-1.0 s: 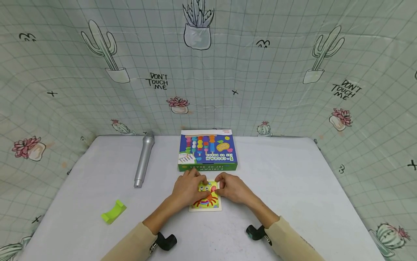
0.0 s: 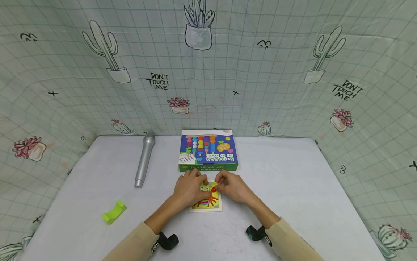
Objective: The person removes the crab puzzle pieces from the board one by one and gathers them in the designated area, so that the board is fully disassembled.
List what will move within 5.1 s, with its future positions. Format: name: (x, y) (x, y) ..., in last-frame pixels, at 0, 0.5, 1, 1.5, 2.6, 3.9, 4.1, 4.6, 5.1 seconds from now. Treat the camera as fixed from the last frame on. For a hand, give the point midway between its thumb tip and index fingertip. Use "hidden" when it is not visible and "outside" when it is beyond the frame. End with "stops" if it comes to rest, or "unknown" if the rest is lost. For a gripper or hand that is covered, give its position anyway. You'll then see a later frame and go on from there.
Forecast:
yellow puzzle piece with red crab claw: (214, 188) (219, 186) (251, 186) (261, 185) stops
right hand: (218, 184) (223, 182) (254, 181) (264, 181) stops

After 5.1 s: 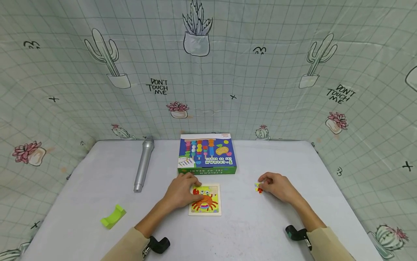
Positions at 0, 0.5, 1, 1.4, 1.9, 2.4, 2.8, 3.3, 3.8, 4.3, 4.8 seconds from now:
right hand: (260, 182) (235, 186) (214, 189) stops

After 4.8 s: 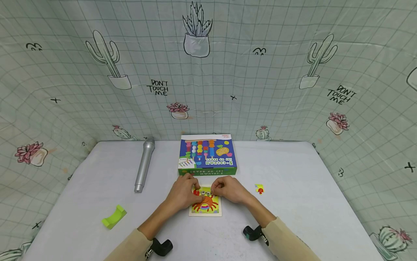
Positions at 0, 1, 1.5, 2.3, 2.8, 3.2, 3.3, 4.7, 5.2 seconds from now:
yellow puzzle piece with crab eyes: (205, 191) (240, 185) (246, 187) stops
right hand: (214, 191) (245, 182) (251, 185) stops

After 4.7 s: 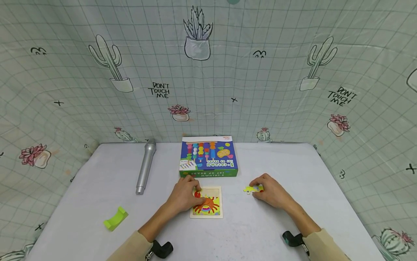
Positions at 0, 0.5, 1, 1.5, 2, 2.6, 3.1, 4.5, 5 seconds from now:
right hand: (253, 189) (252, 189) (240, 191) (217, 197) (208, 199) (206, 200) (204, 199) (204, 195) (204, 193)

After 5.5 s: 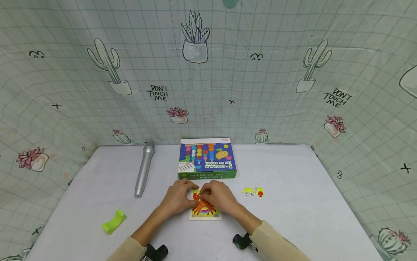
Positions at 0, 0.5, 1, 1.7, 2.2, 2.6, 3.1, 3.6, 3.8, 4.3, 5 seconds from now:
yellow puzzle piece with red crab claw: (196, 195) (199, 194) (208, 193) (232, 192) (237, 193) (237, 193) (237, 193) (237, 193) (238, 193) (238, 193) hidden
right hand: (202, 195) (205, 194) (213, 193) (236, 192) (242, 193) (242, 193) (242, 192) (241, 192) (241, 191) (240, 191) (218, 203)

